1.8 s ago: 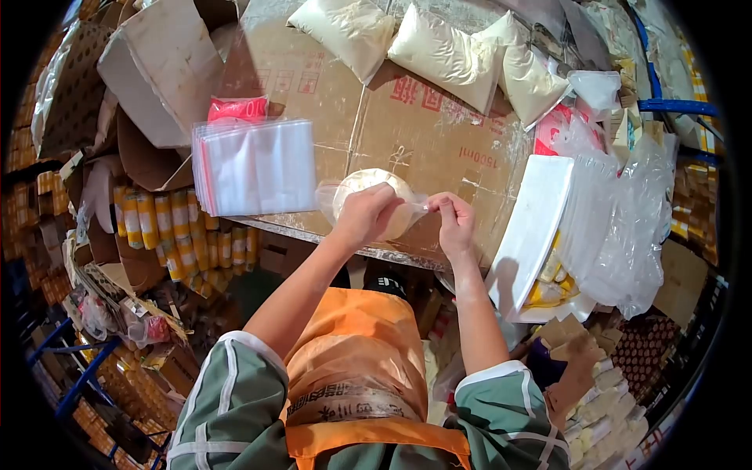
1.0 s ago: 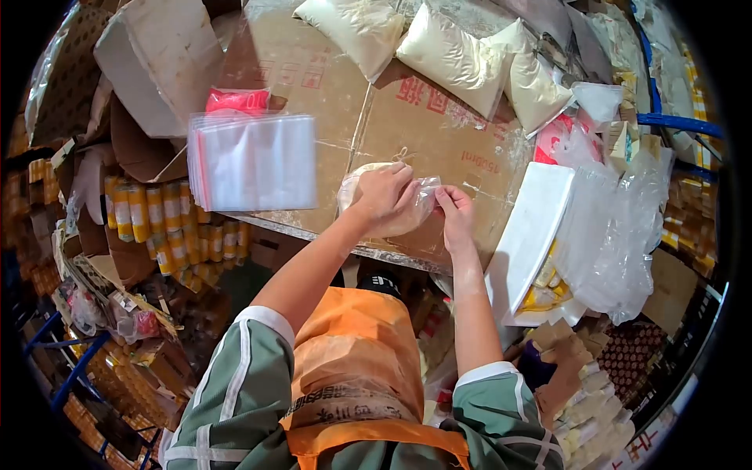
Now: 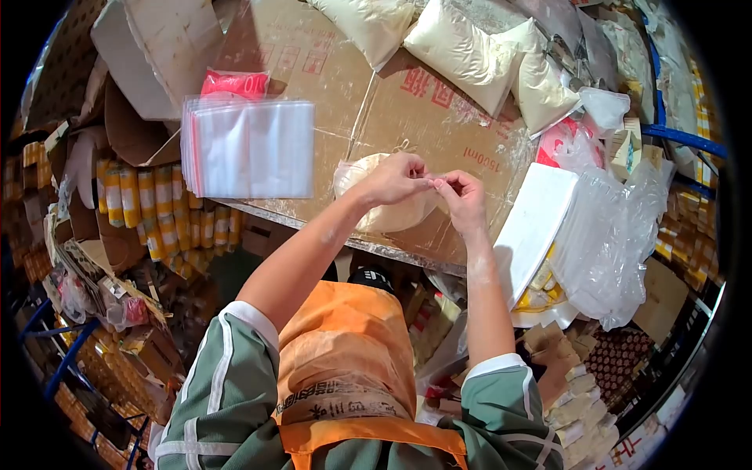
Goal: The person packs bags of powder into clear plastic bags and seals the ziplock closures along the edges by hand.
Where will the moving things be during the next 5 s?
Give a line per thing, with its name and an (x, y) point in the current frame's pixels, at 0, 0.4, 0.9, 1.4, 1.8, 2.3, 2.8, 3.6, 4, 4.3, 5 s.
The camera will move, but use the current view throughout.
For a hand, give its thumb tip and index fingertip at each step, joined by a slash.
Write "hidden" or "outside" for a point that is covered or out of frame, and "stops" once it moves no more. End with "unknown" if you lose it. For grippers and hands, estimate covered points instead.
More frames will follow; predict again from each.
left hand: (432, 183)/(423, 185) (411, 166)/(406, 170) (416, 192)/(404, 187) (419, 181)/(413, 177) (416, 178)/(409, 177) (410, 189)/(406, 188) (365, 195)/(369, 180) (359, 194)/(354, 175) (366, 197)/(361, 180) (349, 187)/(341, 175) (411, 206)/(406, 186)
right hand: (437, 180)/(435, 182) (432, 186)/(431, 187) (431, 186)/(430, 186) (429, 183)/(427, 184) (423, 177)/(418, 178) (422, 188)/(426, 190) (440, 206)/(445, 205) (437, 206)/(441, 204) (427, 207)/(431, 203) (430, 206)/(433, 207) (440, 188)/(434, 192)

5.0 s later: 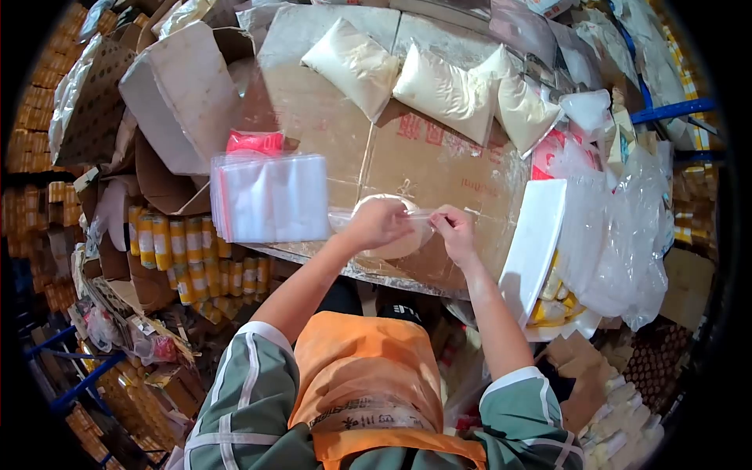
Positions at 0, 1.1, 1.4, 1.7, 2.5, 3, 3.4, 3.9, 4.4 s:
powder bag in clear ziplock: (389, 228) (386, 227) (385, 227) (386, 229) (385, 221) (393, 218) (390, 216) (391, 195) (391, 155)
left hand: (408, 231)/(403, 215) (403, 216)/(396, 218) (404, 215)/(399, 218) (406, 214)/(401, 217) (349, 212)/(345, 212) (285, 210)/(282, 209) (351, 212)/(353, 206) (347, 163)/(356, 162) (400, 173)/(398, 145)
right hand: (433, 213)/(429, 217) (421, 218)/(422, 219) (411, 217)/(412, 216) (408, 215)/(414, 219) (423, 218)/(432, 223) (441, 213)/(444, 219) (433, 214)/(434, 209) (439, 170)/(441, 168) (393, 172)/(402, 147)

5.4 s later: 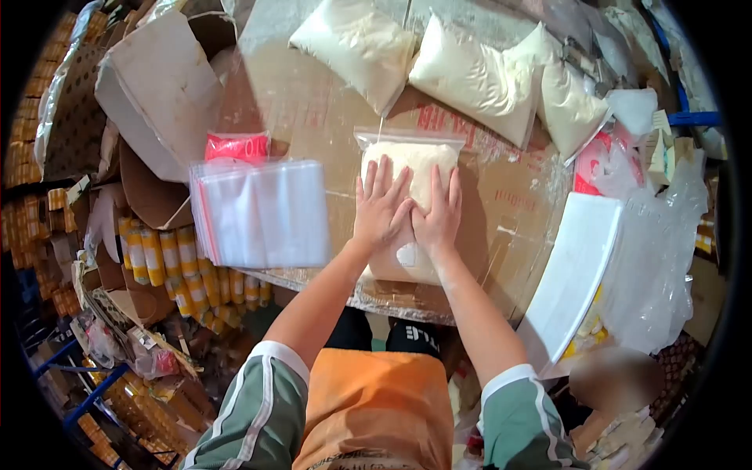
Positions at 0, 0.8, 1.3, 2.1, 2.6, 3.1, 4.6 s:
powder bag in clear ziplock: (408, 202) (423, 266) outside hidden hidden hidden hidden
clear ziplock bag with red strip: hidden hidden hidden (264, 211) (262, 213) (280, 203) (266, 212)
left hand: (410, 205)/(403, 171) (405, 283)/(406, 268) (101, 39)/(117, 23) (244, 237)/(216, 223) (214, 231)/(211, 233) (234, 231)/(229, 228) (219, 229)/(217, 226)
right hand: (415, 204)/(440, 170) (439, 287)/(443, 269) outside (271, 241)/(271, 224) (306, 268)/(309, 258) (380, 315)/(383, 310) (353, 324)/(355, 320)

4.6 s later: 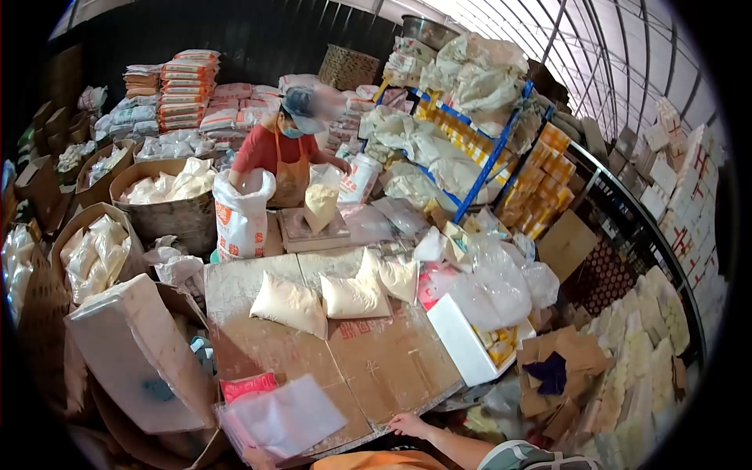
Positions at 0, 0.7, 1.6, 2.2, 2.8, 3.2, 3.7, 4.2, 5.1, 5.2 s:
clear ziplock bag with red strip: (288, 419) (308, 423) (458, 399) (432, 434) outside outside (370, 462) (409, 431) (493, 408) (494, 412)
left hand: (258, 446)/(253, 445) (353, 416)/(357, 418) (474, 395)/(466, 400) (462, 441)/(453, 443) (366, 467)/(382, 464) (371, 460)/(382, 464) (396, 430)/(407, 433) (411, 421)/(409, 421) (492, 397)/(492, 401) (490, 404)/(491, 409)
right hand: (389, 425)/(388, 426) (368, 420)/(364, 412) (463, 392)/(459, 393) (444, 433)/(440, 433) (377, 468)/(375, 468) (369, 452)/(366, 453) (399, 433)/(395, 438) (413, 428)/(404, 424) (503, 400)/(499, 399) (501, 409)/(497, 408)

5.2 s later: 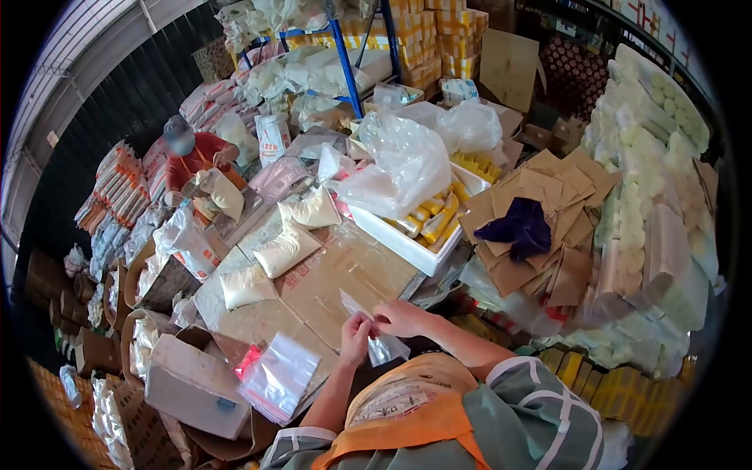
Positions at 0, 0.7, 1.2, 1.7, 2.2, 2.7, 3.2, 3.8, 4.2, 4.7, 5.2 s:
bag of cream powder: (286, 250) (286, 250) (286, 250) (286, 250) (286, 250) (286, 250) (285, 249) (310, 284) (353, 314) (359, 325) (363, 325)
clear ziplock bag with red strip: (375, 330) (298, 399) (253, 406) (268, 390) (286, 380) (303, 355) (334, 353) (291, 338) (245, 302) (300, 320) (308, 319)
left hand: (369, 321)/(372, 326) (291, 391)/(309, 411) (256, 406)/(266, 429) (253, 365)/(233, 349) (251, 369)/(253, 365) (300, 361)/(305, 362) (319, 375)/(326, 376) (273, 344)/(279, 350) (260, 325)/(251, 318) (326, 340)/(312, 331) (334, 342)/(328, 330)
right hand: (376, 326)/(380, 323) (292, 407)/(312, 416) (268, 405)/(282, 414) (282, 368)/(274, 365) (318, 354)/(309, 342) (304, 348)/(301, 346) (278, 254)/(277, 241) (307, 304)/(310, 301) (355, 329)/(356, 328) (341, 322)/(339, 305) (338, 319)/(339, 315)

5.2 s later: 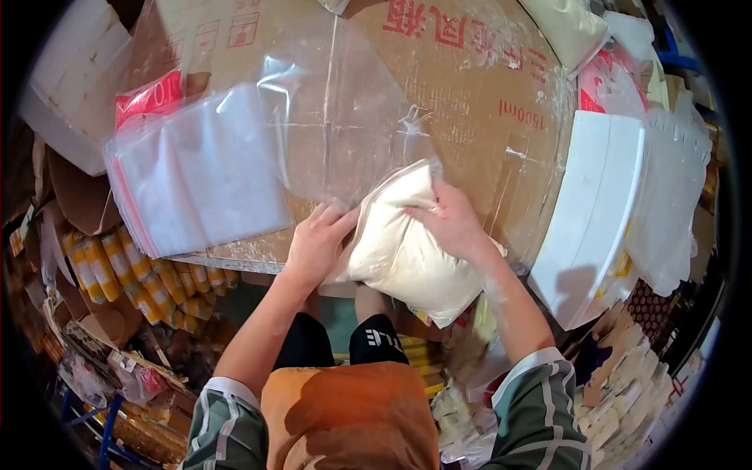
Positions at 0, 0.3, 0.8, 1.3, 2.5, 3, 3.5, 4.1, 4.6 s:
bag of cream powder: (417, 247) (414, 243) (407, 242) (442, 256) (423, 246) (426, 249) (428, 174) (425, 173) (421, 192)
clear ziplock bag with red strip: (347, 123) (311, 130) (308, 77) (341, 134) (371, 127) (403, 140) (409, 52) (419, 72) (406, 95)
left hand: (345, 230)/(363, 198) (329, 239)/(327, 202) (352, 148)/(353, 107) (359, 208)/(353, 207) (344, 210)/(338, 201) (373, 221)/(379, 225) (349, 114)/(370, 112) (384, 114)/(387, 104) (367, 168)/(367, 161)
right hand: (406, 209)/(410, 192) (423, 196)/(424, 186) (427, 183)/(421, 183) (499, 240)/(491, 230) (453, 170)/(465, 168) (470, 193)/(467, 186) (483, 108)/(469, 105) (453, 122)/(450, 113) (449, 136)/(449, 130)

